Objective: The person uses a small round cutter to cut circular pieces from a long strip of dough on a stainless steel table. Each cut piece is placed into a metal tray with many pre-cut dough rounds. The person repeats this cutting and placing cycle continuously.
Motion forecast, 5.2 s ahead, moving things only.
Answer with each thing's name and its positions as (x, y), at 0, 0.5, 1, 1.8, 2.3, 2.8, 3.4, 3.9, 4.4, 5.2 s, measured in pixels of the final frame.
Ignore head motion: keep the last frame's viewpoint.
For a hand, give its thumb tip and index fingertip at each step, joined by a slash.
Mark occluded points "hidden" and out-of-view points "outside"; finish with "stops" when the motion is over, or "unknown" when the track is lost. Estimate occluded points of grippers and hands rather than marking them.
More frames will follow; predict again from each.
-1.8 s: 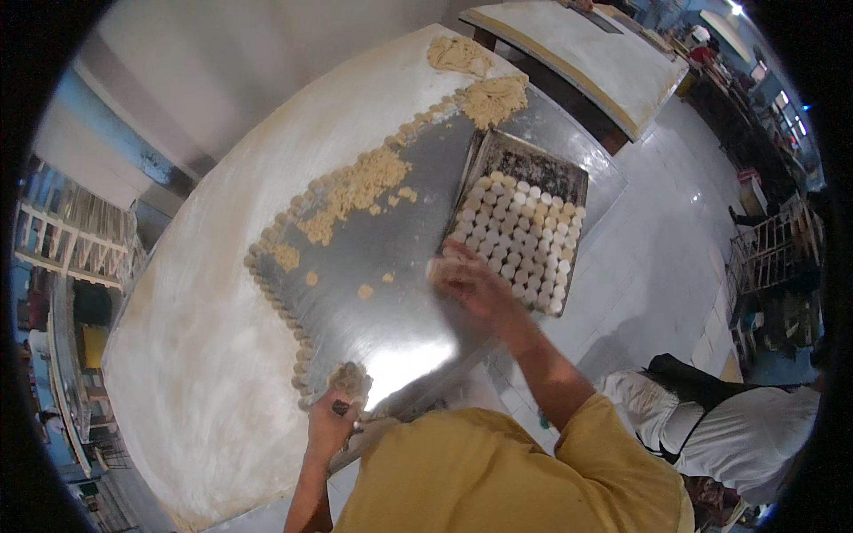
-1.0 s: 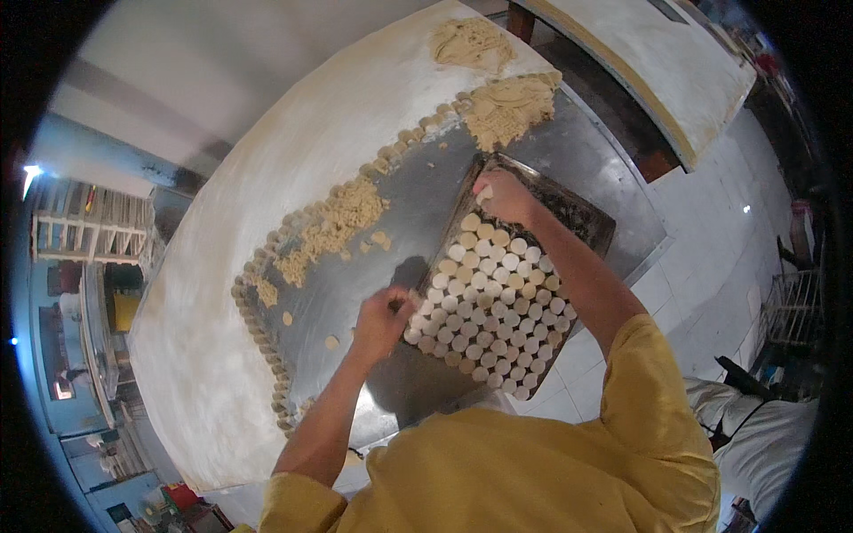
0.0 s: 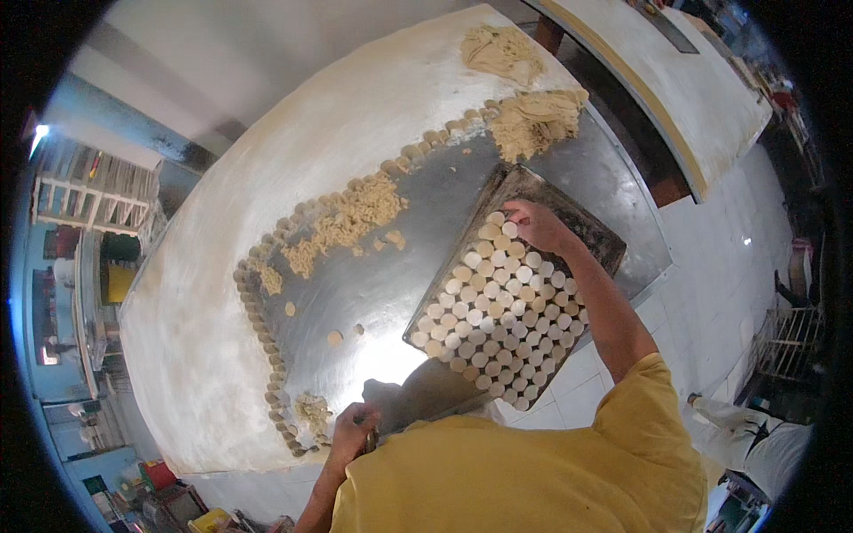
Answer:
small round metal dough cutter: (364, 421) (333, 419) (265, 427) (273, 398) (282, 408) (275, 441) (303, 431) (306, 401) (323, 392) (372, 366)
handful of dough rounds: hidden hidden hidden (296, 387) hidden hidden hidden hidden hidden (459, 302)
left hand: (378, 417)/(373, 412) (347, 427)/(339, 405) (270, 420)/(259, 406) (273, 405)/(267, 385) (285, 405)/(284, 395) (282, 444)/(271, 434) (311, 439)/(302, 413) (313, 407)/(310, 403) (339, 421)/(315, 408) (388, 386)/(359, 351)
right hand: (520, 227)/(506, 205) (312, 289)/(303, 271) (172, 370)/(165, 361) (298, 396)/(293, 382) (312, 402)/(309, 398) (317, 446)/(313, 427) (322, 440)/(313, 426) (332, 417)/(325, 397) (384, 355)/(372, 342) (460, 325)/(445, 301)

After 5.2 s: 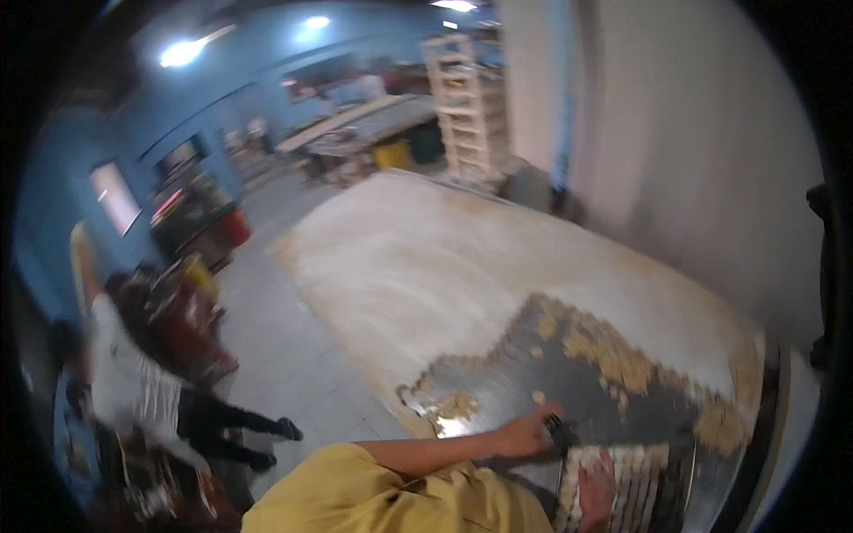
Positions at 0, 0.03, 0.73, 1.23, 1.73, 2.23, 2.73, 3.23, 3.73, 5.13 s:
small round metal dough cutter: (554, 428) (550, 427) (488, 442) (466, 440) (467, 444) (448, 442) (452, 431) (417, 369) (409, 382) (412, 382)
handful of dough rounds: (604, 460) (599, 459) (662, 473) (656, 485) (659, 454) (665, 454) (654, 454) hidden hidden hidden
left hand: (545, 446)/(559, 413) (542, 445)/(557, 412) (489, 455)/(499, 429) (467, 454)/(477, 428) (470, 458)/(479, 431) (450, 456)/(459, 431) (453, 442)/(464, 420) (422, 381)/(425, 364) (402, 389)/(417, 372) (412, 384)/(430, 374)
right hand: (591, 469)/(596, 451) (587, 470)/(593, 453) (658, 474)/(666, 466) (654, 486)/(656, 489) (657, 455)/(660, 456) (666, 452)/(666, 453) (647, 456)/(652, 454) (534, 436)/(534, 437) (416, 407)/(433, 395) (418, 394)/(426, 386)

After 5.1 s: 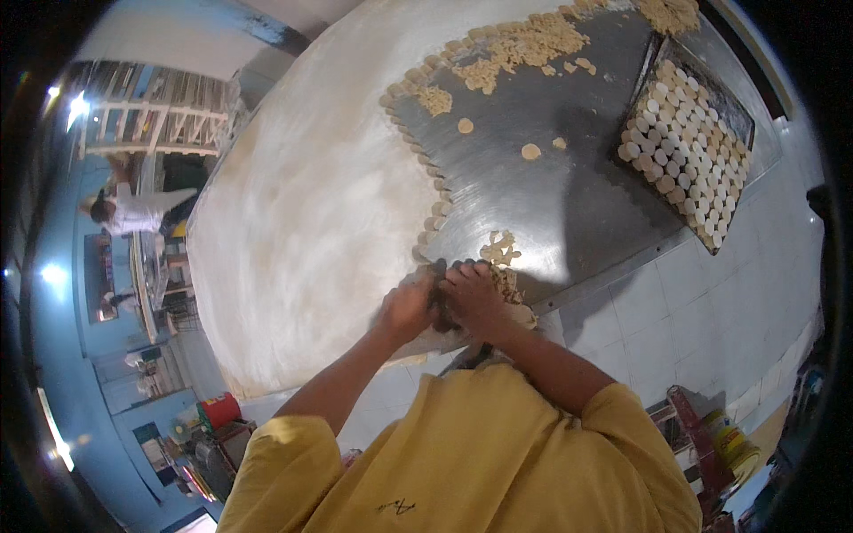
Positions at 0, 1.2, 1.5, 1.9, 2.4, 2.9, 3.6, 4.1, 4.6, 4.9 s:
small round metal dough cutter: (435, 304) (476, 227) (570, 204) (600, 169) (547, 214) (558, 218) (555, 226) (497, 265) (382, 308) (415, 288)
handful of dough rounds: hidden (556, 221) (594, 206) (638, 189) (703, 99) (702, 117) hidden hidden hidden hidden
left hand: (436, 304)/(433, 278) (488, 239)/(455, 195) (580, 207)/(555, 170) (622, 174)/(585, 137) (564, 213)/(536, 186) (571, 217)/(545, 189) (575, 228)/(539, 207) (512, 263)/(482, 244) (394, 309)/(373, 301) (423, 295)/(408, 273)
right hand: (451, 300)/(446, 287) (521, 240)/(512, 220) (564, 204)/(551, 187) (636, 182)/(621, 164) (700, 105)/(698, 90) (706, 117)/(698, 109) (691, 96)/(693, 106) (582, 137)/(581, 125) (464, 282)/(456, 263) (450, 282)/(445, 265)

